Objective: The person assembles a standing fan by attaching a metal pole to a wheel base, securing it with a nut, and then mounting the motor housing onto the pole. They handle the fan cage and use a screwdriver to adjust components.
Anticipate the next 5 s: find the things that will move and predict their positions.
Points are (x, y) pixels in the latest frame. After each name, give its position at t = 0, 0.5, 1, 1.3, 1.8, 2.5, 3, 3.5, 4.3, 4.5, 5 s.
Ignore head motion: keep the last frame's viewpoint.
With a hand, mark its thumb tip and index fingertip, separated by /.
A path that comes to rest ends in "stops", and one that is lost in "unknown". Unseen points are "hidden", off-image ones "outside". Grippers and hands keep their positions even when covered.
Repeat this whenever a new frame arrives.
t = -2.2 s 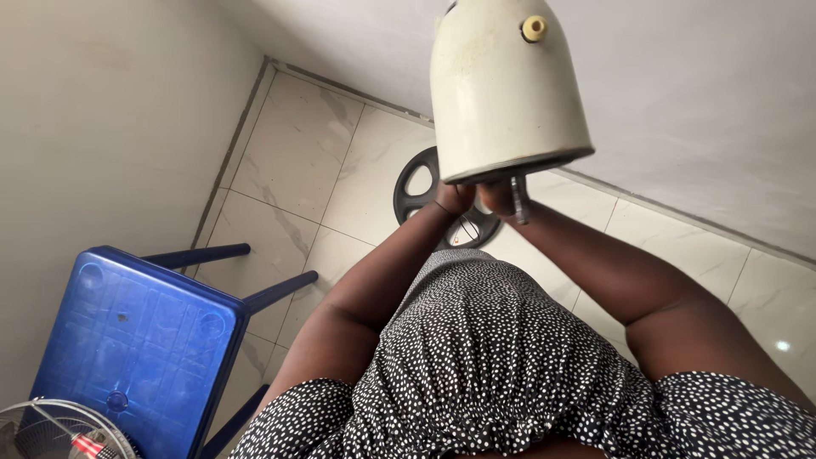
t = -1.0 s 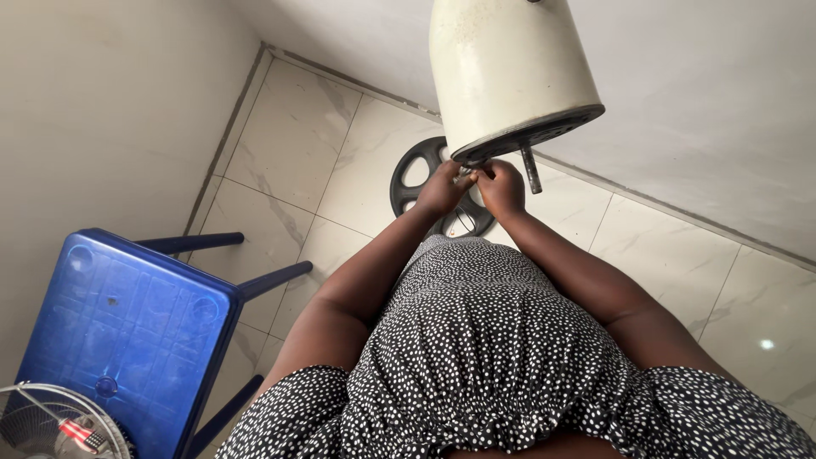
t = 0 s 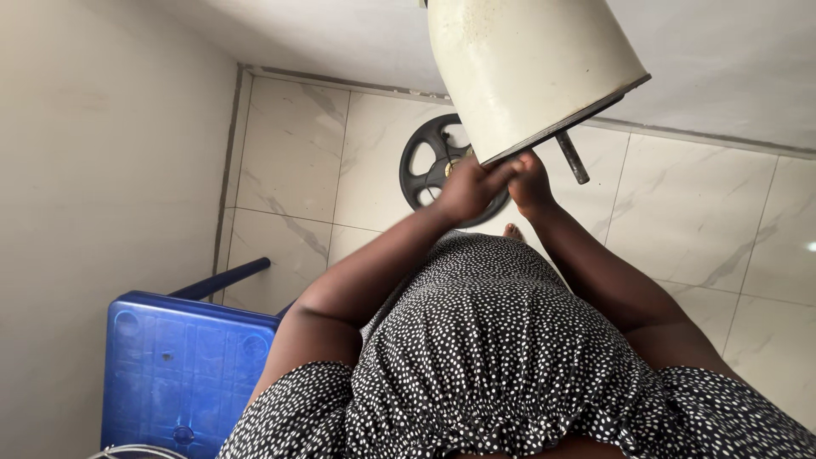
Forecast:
standing fan with cream motor housing: (533, 74) (494, 47) outside outside outside outside outside outside stops
black power cord: (504, 116) (550, 98) outside outside (497, 128) (497, 128) (497, 128) (497, 128) hidden hidden hidden
left hand: (513, 172)/(513, 168) (536, 149)/(549, 130) (536, 127)/(538, 108) (497, 99)/(496, 86) (461, 89)/(457, 87) (429, 86)/(407, 51) (426, 84)/(386, 53) (508, 174)/(449, 154) (540, 331)/(489, 307) (508, 409)/(462, 391) outside
right hand: (496, 168)/(494, 163) (519, 158)/(513, 160) outside outside outside (550, 57)/outside (538, 102)/(548, 9) (550, 162)/(553, 96) (539, 313)/(510, 280) (513, 396)/(482, 363) outside

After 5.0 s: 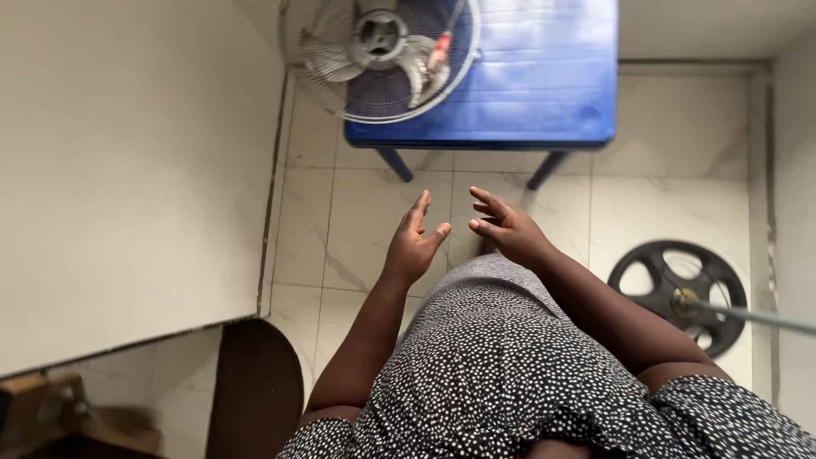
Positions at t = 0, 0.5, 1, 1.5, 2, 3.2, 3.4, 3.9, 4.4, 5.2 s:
red-handled screwdriver: (444, 42) (444, 42) (430, 96) (408, 99) (352, 98) (341, 107) (351, 113) (385, 117) (500, 110) outside
wire fan guard with open center ring: (380, 36) (380, 36) (380, 36) (338, 66) (326, 64) (318, 83) (323, 91) (339, 87) (466, 66) outside
left hand: (449, 228)/(425, 192) (400, 197)/(377, 172) (380, 172)/(363, 158) (343, 165)/(307, 158) (341, 173)/(311, 165) (318, 185)/(301, 185) (321, 187)/(311, 184) (323, 191)/(305, 176) (369, 156)/(359, 131) (639, 93)/(658, 66)
right hand: (475, 223)/(475, 189) (424, 167)/(434, 142) (442, 126)/(464, 111) (431, 130)/(437, 128) (384, 142)/(391, 140) (372, 149)/(379, 150) (379, 158)/(383, 157) (409, 164)/(409, 159) (486, 154)/(488, 151) (709, 210)/(714, 209)

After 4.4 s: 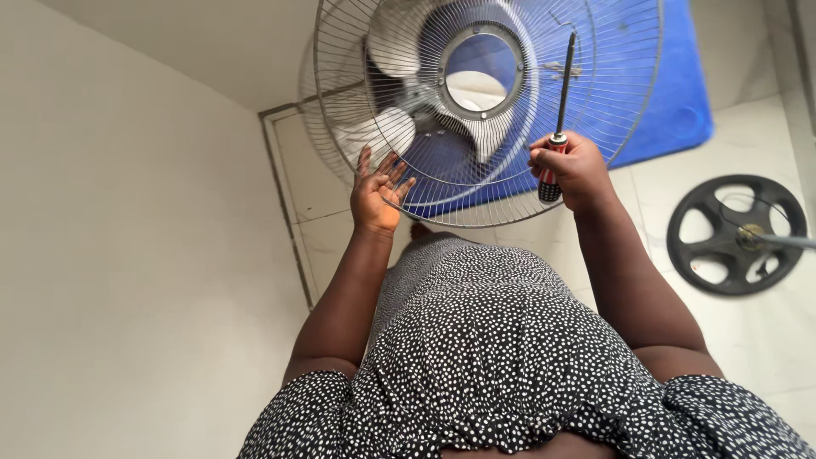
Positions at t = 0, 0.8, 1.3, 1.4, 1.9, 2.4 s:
red-handled screwdriver: (557, 140) outside outside outside outside outside
wire fan guard with open center ring: (482, 74) outside outside outside hidden hidden
left hand: (383, 177)/(368, 145) (775, 14)/outside outside outside outside outside
right hand: (535, 152)/(537, 147) outside outside outside outside outside

